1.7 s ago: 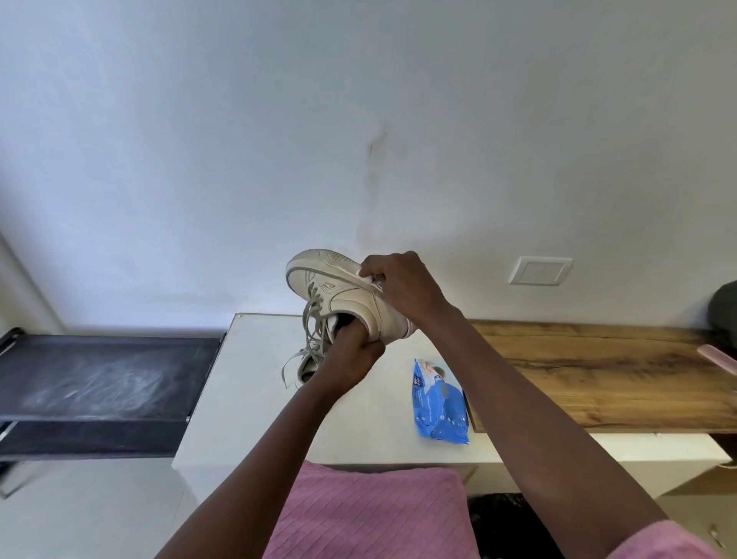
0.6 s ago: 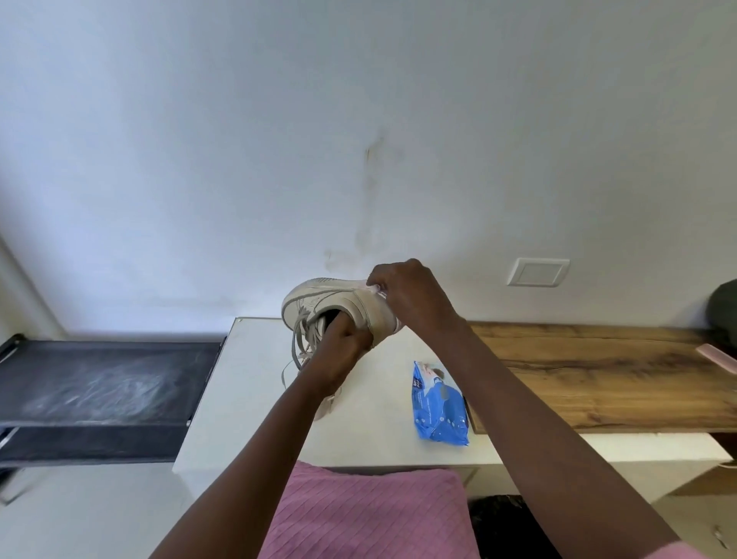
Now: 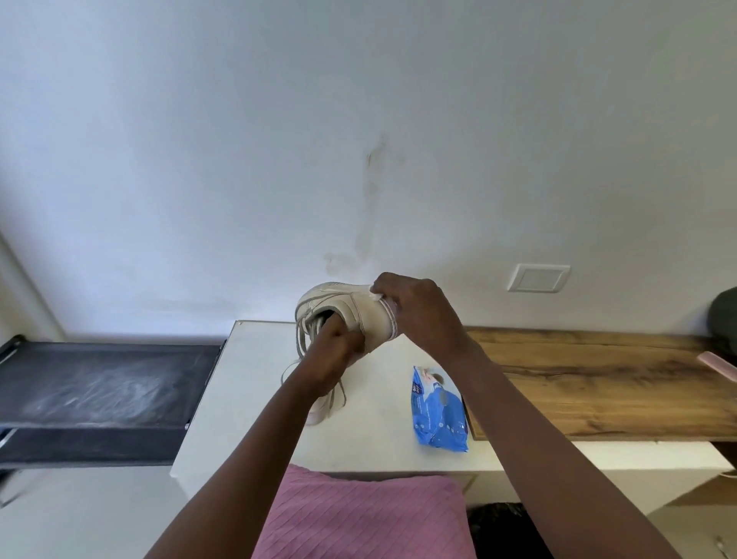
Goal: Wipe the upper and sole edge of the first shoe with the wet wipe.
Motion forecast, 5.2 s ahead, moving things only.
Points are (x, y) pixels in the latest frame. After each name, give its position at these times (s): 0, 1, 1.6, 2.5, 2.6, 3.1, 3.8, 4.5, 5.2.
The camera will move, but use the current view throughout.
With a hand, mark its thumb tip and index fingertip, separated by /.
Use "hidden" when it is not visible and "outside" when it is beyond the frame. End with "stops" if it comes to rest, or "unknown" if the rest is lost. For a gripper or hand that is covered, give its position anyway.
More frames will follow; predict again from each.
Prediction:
beige sneaker: (346, 309) (325, 295) (331, 293) (345, 299) (341, 303) (349, 303) (355, 312) (355, 314) (357, 321)
white wet wipe: (381, 297) (348, 312) (362, 308) (347, 315) (355, 310) (346, 320) (347, 335) (360, 299) (357, 300)
left hand: (363, 345)/(378, 323) (360, 341)/(362, 333) (369, 337)/(365, 332) (326, 283)/(356, 285) (325, 285)/(356, 280) (294, 260)/(362, 276) (307, 272)/(359, 280) (318, 274)/(381, 289) (324, 280)/(375, 289)
right hand: (391, 300)/(371, 294) (359, 310)/(340, 299) (377, 300)/(356, 296) (362, 319)/(343, 313) (363, 318)/(349, 312) (353, 342)/(338, 324) (366, 349)/(349, 327) (364, 316)/(360, 297) (365, 293)/(349, 290)

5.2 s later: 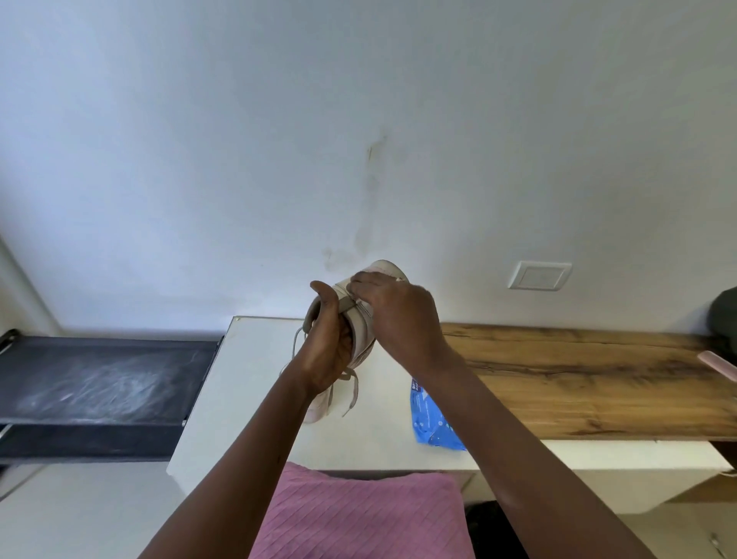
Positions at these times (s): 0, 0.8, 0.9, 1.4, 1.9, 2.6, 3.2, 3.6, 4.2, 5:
beige sneaker: (357, 320) (362, 322) (364, 319) (358, 312) (359, 315) (350, 318) (359, 326) (364, 324) (374, 334) (366, 334)
white wet wipe: (357, 299) (382, 301) (390, 296) (389, 287) (385, 292) (366, 281) (377, 303) (369, 278) (386, 281) (373, 284)
left hand: (323, 278)/(376, 287) (353, 289)/(385, 302) (367, 289)/(389, 297) (375, 311)/(383, 306) (377, 315)/(386, 310) (340, 293)/(365, 289) (328, 289)/(363, 290) (349, 289)/(382, 285) (349, 288)/(383, 289) (306, 272)/(374, 285)
right hand: (365, 292)/(348, 289) (405, 302)/(375, 300) (410, 292)/(381, 283) (399, 283)/(377, 284) (401, 290)/(379, 294) (384, 288)/(366, 277) (382, 314)/(377, 301) (379, 287)/(373, 267) (400, 282)/(387, 262) (388, 294)/(370, 275)

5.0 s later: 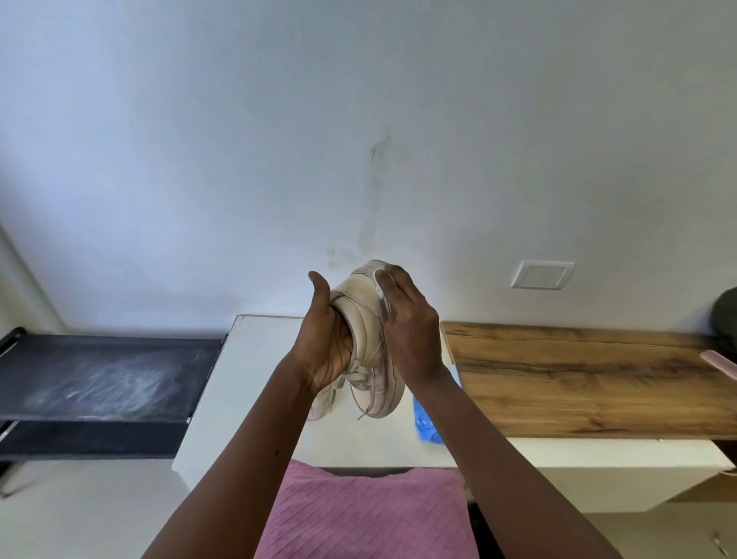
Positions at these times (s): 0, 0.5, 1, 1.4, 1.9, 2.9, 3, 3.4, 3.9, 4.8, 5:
beige sneaker: (371, 332) (368, 345) (366, 331) (362, 334) (372, 346) (350, 315) (354, 316) (354, 315) (354, 313) (356, 313) (376, 363)
white wet wipe: (378, 282) (350, 297) (357, 307) (356, 307) (361, 305) (357, 295) (357, 295) (369, 315) (377, 325) (368, 315) (344, 308)
left hand: (312, 270)/(378, 284) (328, 271)/(397, 295) (316, 268)/(396, 296) (324, 283)/(374, 295) (349, 299)/(394, 310) (311, 272)/(378, 290) (318, 272)/(384, 294) (308, 274)/(366, 285) (304, 271)/(362, 279) (304, 280)/(377, 290) (313, 283)/(385, 286)
right hand: (393, 292)/(375, 273) (365, 303)/(348, 294) (375, 305)/(361, 303) (366, 311)/(349, 309) (358, 293)/(350, 294) (370, 297)/(358, 288) (369, 301)/(357, 289) (384, 322)/(367, 310) (384, 323)/(372, 311) (382, 317)/(367, 309) (358, 307)/(341, 303)

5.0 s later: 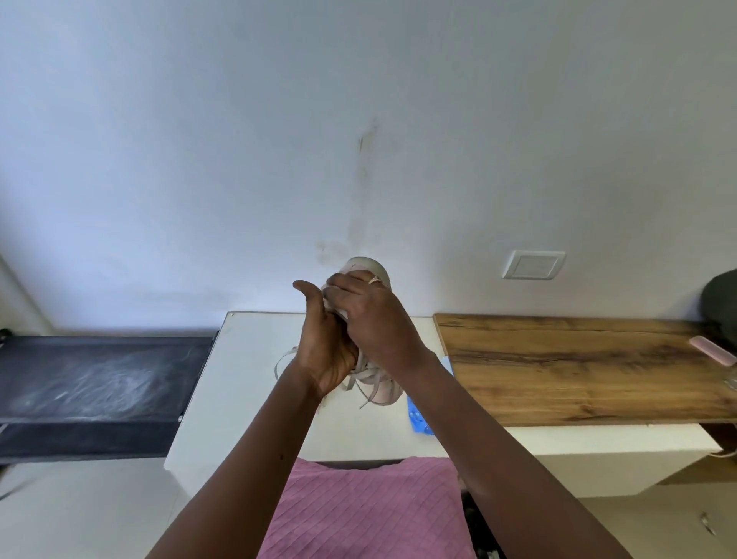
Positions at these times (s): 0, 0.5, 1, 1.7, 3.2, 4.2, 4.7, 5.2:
beige sneaker: (364, 357) (343, 303) (335, 301) (333, 305) (332, 306) (341, 313) (347, 321) (345, 308)
white wet wipe: (330, 302) (352, 308) (349, 320) (351, 313) (348, 295) (353, 304) (351, 286) (365, 290)
left hand: (298, 278)/(372, 279) (283, 268)/(363, 276) (281, 264)/(352, 273) (308, 272)/(346, 283) (279, 281)/(345, 285) (315, 284)/(360, 293) (325, 290)/(369, 292) (314, 277)/(363, 286)
right hand: (344, 301)/(327, 297) (370, 310)/(352, 301) (366, 324)/(352, 318) (362, 319)/(350, 318) (352, 306)/(344, 294) (364, 305)/(352, 293) (364, 296)/(351, 278) (377, 298)/(364, 284)

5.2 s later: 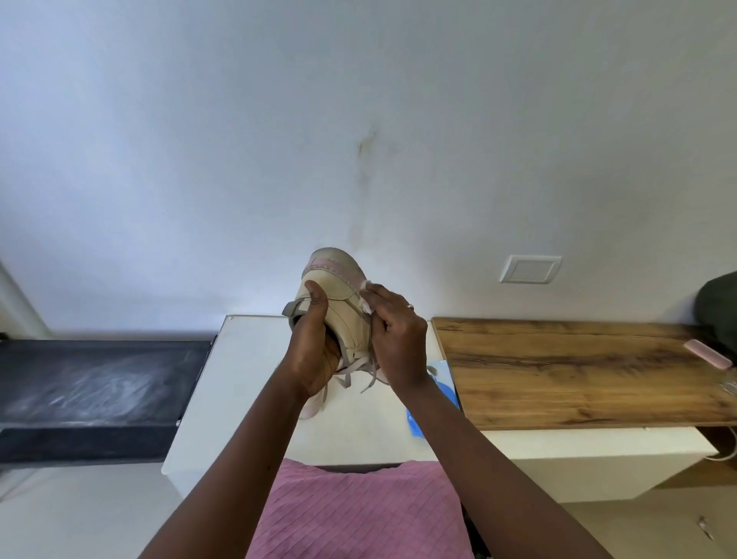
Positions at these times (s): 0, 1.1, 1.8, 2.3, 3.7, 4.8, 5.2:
beige sneaker: (346, 311) (346, 311) (337, 311) (332, 308) stops
white wet wipe: (365, 293) (373, 300) (350, 303) (368, 319) (339, 314) (333, 338) (364, 311)
left hand: (315, 280)/(363, 289) (350, 293)/(360, 290) (317, 290)/(357, 300) (296, 286)/(346, 292) (273, 281)/(358, 297) (297, 276)/(350, 288) (317, 286)/(344, 285)
right hand: (377, 301)/(364, 287) (375, 320)/(369, 297) (357, 304)/(350, 296) (368, 320)/(361, 311) (346, 313)/(343, 313) (352, 331)/(337, 331) (361, 328)/(357, 316)

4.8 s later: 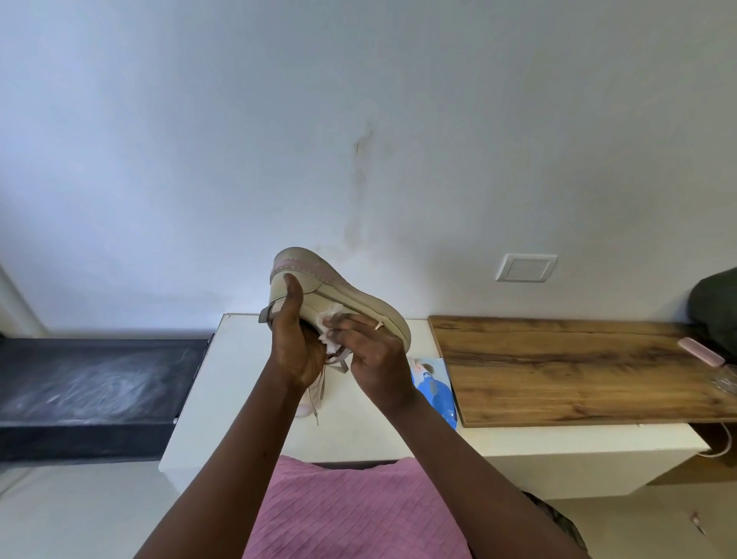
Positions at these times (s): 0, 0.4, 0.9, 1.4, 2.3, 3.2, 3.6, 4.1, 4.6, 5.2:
white wet wipe: (329, 334) (361, 308) (363, 309) (328, 324) (325, 339) (377, 320) (339, 303) (384, 344) (371, 297) (376, 296)
left hand: (293, 273)/(347, 285) (314, 282)/(341, 282) (324, 292)/(334, 284) (304, 281)/(331, 281) (301, 296)/(361, 312) (309, 293)/(350, 294) (320, 293)/(353, 296) (304, 287)/(338, 285) (348, 335)/(340, 330) (346, 336)/(338, 333)
right hand: (348, 327)/(334, 327) (357, 325)/(353, 312) (374, 331)/(356, 318) (343, 322)/(334, 325) (336, 336)/(327, 338) (383, 319)/(368, 313) (340, 296)/(339, 304) (394, 344)/(384, 346) (394, 300)/(376, 292) (377, 309)/(374, 308)

